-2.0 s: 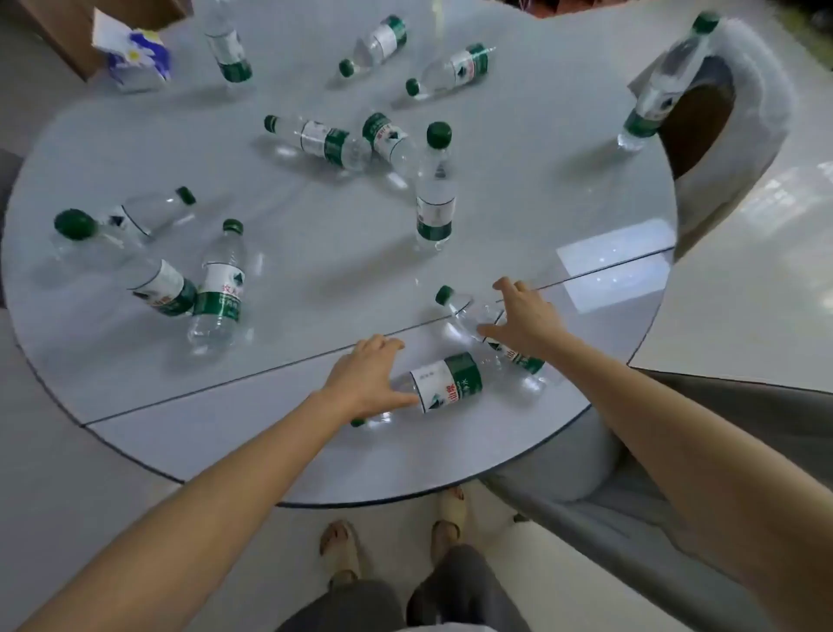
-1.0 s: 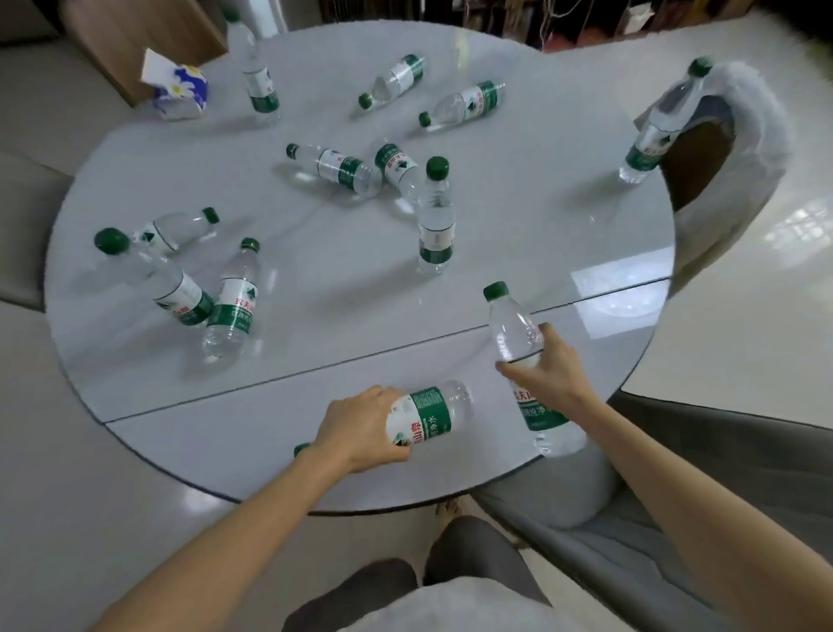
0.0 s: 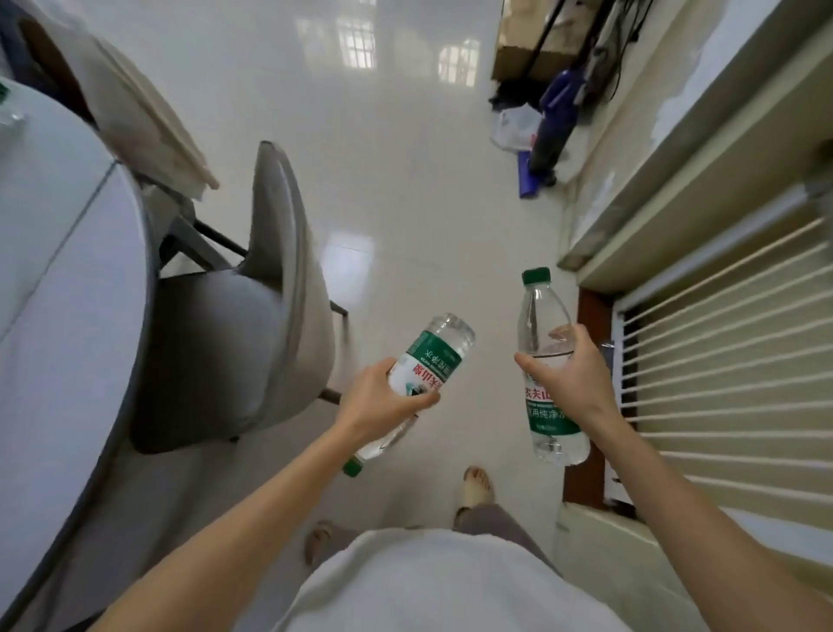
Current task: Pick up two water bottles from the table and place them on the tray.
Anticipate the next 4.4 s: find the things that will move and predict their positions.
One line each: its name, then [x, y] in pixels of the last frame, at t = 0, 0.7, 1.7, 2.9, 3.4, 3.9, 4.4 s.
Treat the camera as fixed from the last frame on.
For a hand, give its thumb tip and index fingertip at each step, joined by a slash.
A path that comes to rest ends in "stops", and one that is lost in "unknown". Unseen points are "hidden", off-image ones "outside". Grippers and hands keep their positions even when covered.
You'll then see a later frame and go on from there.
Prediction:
clear water bottle with green cap and label: [411, 387] [435, 76] outside outside outside outside outside
clear water bottle with green cap and label: [552, 370] [530, 91] outside outside outside outside outside
left hand: [441, 396]/[419, 382] [455, 76]/[440, 85] outside outside outside outside outside
right hand: [514, 353]/[547, 332] [502, 80]/[527, 74] outside outside outside outside outside

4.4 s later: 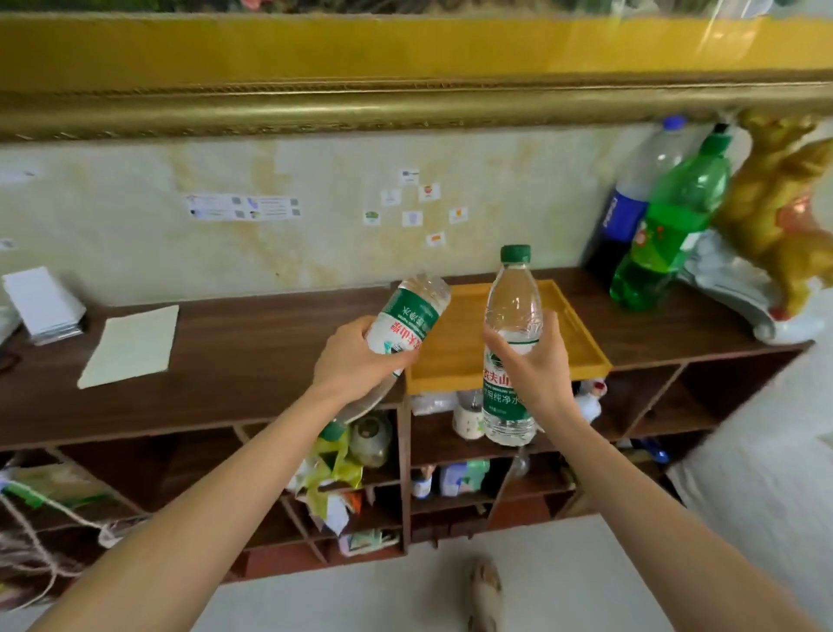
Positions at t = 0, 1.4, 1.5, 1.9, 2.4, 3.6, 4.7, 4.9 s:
clear water bottle with green cap and label: [391, 344] [423, 254] [428, 246] [422, 254] [421, 254] [424, 250] hidden hidden
clear water bottle with green cap and label: [512, 348] [501, 266] [503, 265] [491, 265] [454, 259] [457, 250] hidden hidden
left hand: [420, 354]/[397, 329] [424, 280]/[455, 268] [437, 278]/[445, 239] [439, 274]/[421, 247] [434, 276]/[418, 246] [398, 287]/[365, 264] unknown
right hand: [480, 329]/[517, 308] [483, 272]/[507, 244] [484, 272]/[507, 246] [475, 284]/[493, 250] [444, 279]/[457, 249] [461, 291]/[472, 266] unknown

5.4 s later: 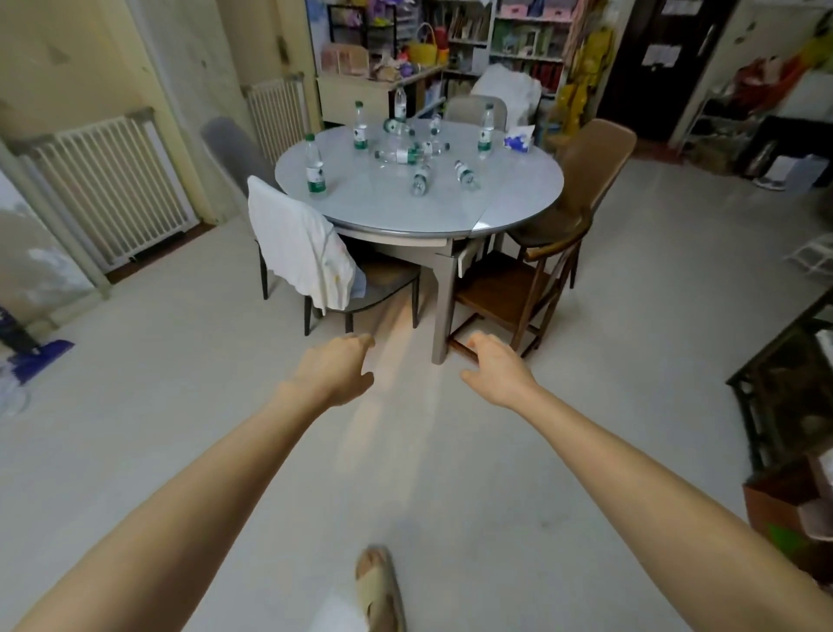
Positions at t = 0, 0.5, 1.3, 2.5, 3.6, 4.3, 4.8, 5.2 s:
clear water bottle with green cap and label: [420, 180] [420, 180] [420, 180] [431, 171] [567, 264] outside hidden hidden
clear water bottle with green cap and label: [465, 173] [465, 173] [465, 173] [470, 170] [582, 296] outside hidden hidden
left hand: [370, 369]/[369, 342] [413, 211]/[410, 202] [430, 171]/[423, 162] [439, 171]/[429, 160] [573, 260]/[581, 273] outside unknown
right hand: [462, 367]/[469, 348] [465, 221]/[474, 211] [461, 170]/[473, 164] [461, 172]/[477, 167] [576, 281]/[592, 301] outside unknown

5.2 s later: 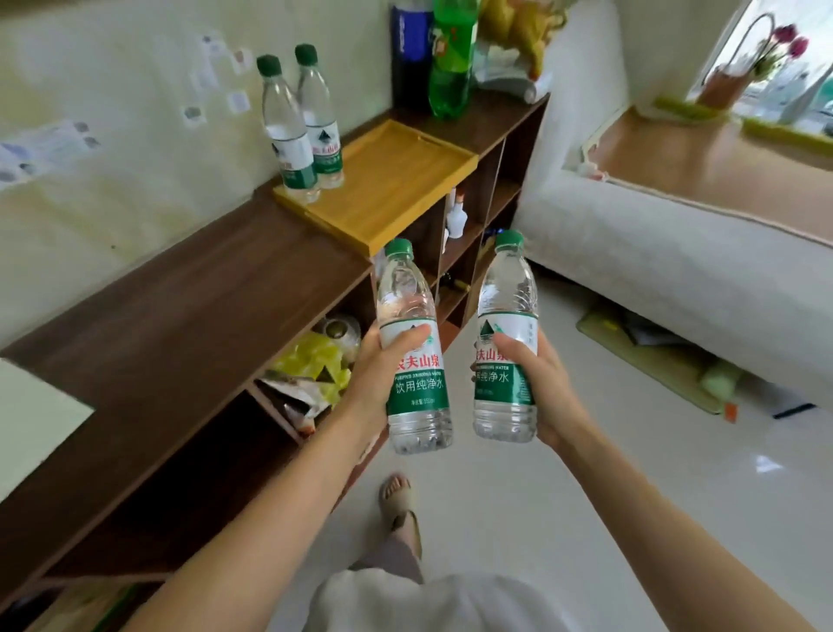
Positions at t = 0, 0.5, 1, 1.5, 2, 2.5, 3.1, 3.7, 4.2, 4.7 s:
clear water bottle with green cap and label: [411, 348] [400, 129] [399, 66] [401, 69] [405, 88] [380, 78] [369, 70] stops
clear water bottle with green cap and label: [506, 337] [464, 115] [423, 52] [420, 60] [426, 69] [423, 64] [415, 60] [406, 62] [382, 66] [396, 41]
left hand: [429, 335]/[420, 323] [420, 154]/[396, 146] [398, 112]/[362, 91] [403, 116]/[354, 102] [413, 154]/[373, 140] [385, 143]/[354, 144] [370, 142]/[352, 149] [396, 161]/[369, 162] [397, 188]/[358, 180] [424, 190]/[381, 183]
right hand: [491, 338]/[495, 322] [459, 135]/[456, 142] [407, 92]/[400, 86] [406, 121]/[396, 92] [417, 139]/[402, 109] [417, 138]/[403, 109] [407, 133]/[396, 108] [400, 138]/[389, 113] [379, 140]/[368, 113] [404, 153]/[392, 131]

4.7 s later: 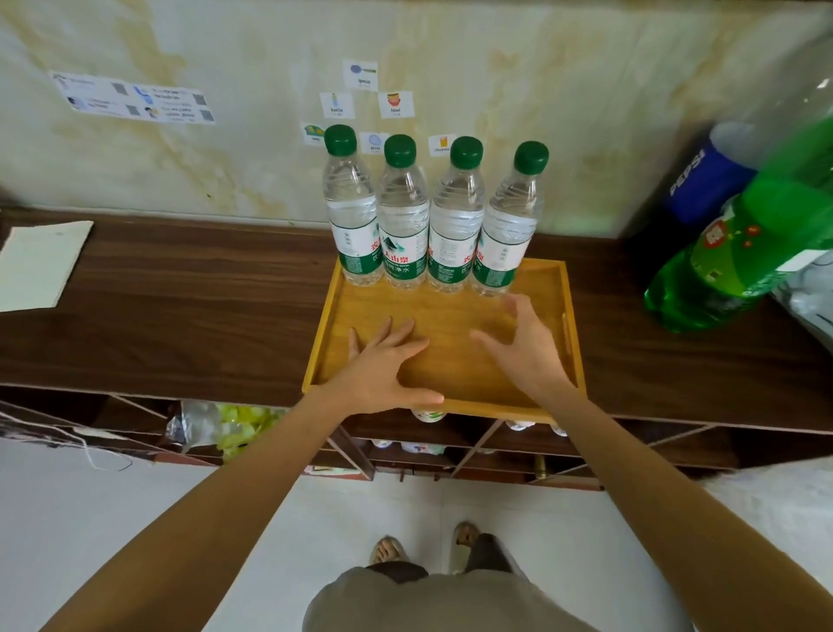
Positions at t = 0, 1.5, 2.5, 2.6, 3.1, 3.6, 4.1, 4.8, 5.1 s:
left hand: [441, 394]/[430, 332] [377, 335]/[369, 305] unknown
right hand: [471, 332]/[502, 290] [457, 345]/[458, 330] outside outside unknown

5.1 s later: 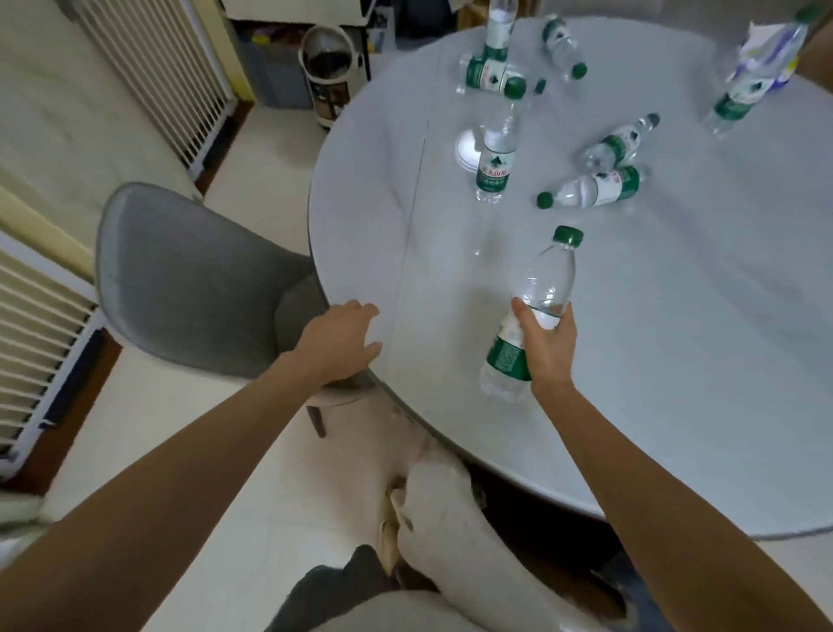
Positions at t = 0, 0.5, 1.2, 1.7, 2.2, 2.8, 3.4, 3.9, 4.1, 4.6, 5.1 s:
clear water bottle with green cap and label: [531, 315] [539, 250] [523, 229] [537, 270] outside hidden hidden hidden hidden hidden hidden
clear water bottle with green cap and label: [500, 143] [500, 143] [496, 143] [510, 202] outside hidden hidden hidden hidden hidden hidden
left hand: [382, 338]/[376, 303] [463, 200]/[457, 168] [508, 153]/[500, 146] [527, 193]/[527, 213] outside unknown
right hand: [513, 302]/[533, 298] [539, 219]/[539, 239] [529, 201]/[523, 224] [557, 236]/[537, 259] outside unknown

